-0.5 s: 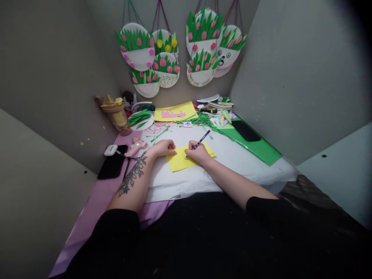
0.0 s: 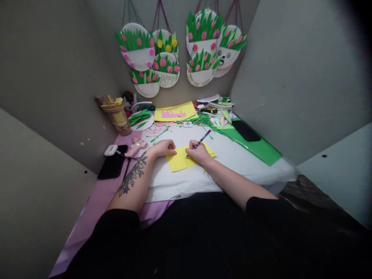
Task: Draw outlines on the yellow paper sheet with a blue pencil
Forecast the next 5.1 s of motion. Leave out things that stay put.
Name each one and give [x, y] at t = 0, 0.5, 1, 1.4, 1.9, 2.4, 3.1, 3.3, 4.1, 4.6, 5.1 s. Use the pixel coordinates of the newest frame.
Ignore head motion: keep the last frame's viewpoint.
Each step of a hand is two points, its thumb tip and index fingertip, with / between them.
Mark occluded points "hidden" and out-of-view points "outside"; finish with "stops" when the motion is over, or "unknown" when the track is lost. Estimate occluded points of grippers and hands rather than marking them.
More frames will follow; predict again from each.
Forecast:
blue pencil: [199, 143] [199, 143] [199, 143] [200, 143] [199, 143] [199, 143] [198, 140] [198, 139] [197, 139] [198, 140] [194, 136]

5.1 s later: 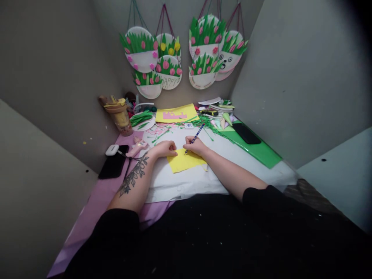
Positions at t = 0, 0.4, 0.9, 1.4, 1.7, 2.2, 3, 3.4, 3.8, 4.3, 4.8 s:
blue pencil: [195, 138] [195, 138] [195, 138] [195, 138] [195, 138] [195, 138] [200, 126] [190, 129] [195, 130] [195, 153] [194, 154]
white eraser with blue print: [189, 126] [189, 126] [189, 126] [189, 126] [189, 126] [189, 126] [189, 126] [189, 127] [188, 128] [186, 148] [185, 150]
right hand: [185, 147]/[191, 146] [185, 147]/[190, 146] [185, 147]/[190, 146] [185, 147]/[190, 146] [185, 147]/[190, 146] [185, 147]/[190, 146] [195, 123]/[193, 125] [187, 130]/[187, 125] [187, 132]/[191, 124] [188, 155]/[189, 149] [188, 155]/[189, 150]

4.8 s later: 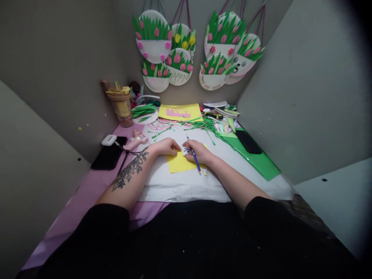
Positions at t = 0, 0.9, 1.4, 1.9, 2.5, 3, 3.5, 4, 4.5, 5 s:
blue pencil: [194, 156] [194, 155] [193, 155] [193, 155] [194, 156] [201, 143] [205, 136] [201, 142] stops
right hand: [188, 156]/[190, 150] [188, 155]/[189, 149] [187, 155]/[189, 149] [187, 154]/[188, 149] [189, 156]/[189, 150] [197, 133]/[187, 143] [203, 129]/[188, 139] [185, 147]/[192, 148] stops

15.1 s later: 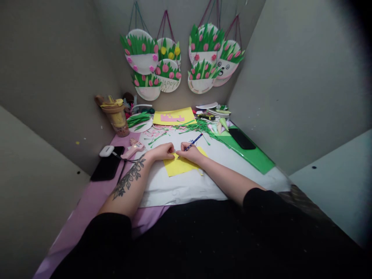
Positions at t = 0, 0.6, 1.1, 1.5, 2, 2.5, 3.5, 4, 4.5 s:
blue pencil: [191, 145] [195, 143] [194, 143] [193, 143] [215, 139] [201, 144] [197, 143] stops
yellow paper sheet: [184, 164] [185, 163] [185, 163] [185, 163] [186, 161] [183, 159] [179, 156] stops
left hand: [173, 157]/[173, 153] [173, 157]/[173, 153] [173, 158]/[173, 153] [173, 157]/[173, 153] [171, 157]/[171, 152] [169, 152]/[169, 151] [168, 148]/[169, 148] [171, 149]/[171, 149] [174, 153]/[173, 152]
right hand: [177, 152]/[184, 152] [181, 149]/[187, 150] [182, 151]/[188, 151] [183, 152]/[188, 152] [205, 131]/[202, 138] [193, 138]/[191, 141] [183, 144]/[190, 147] stops

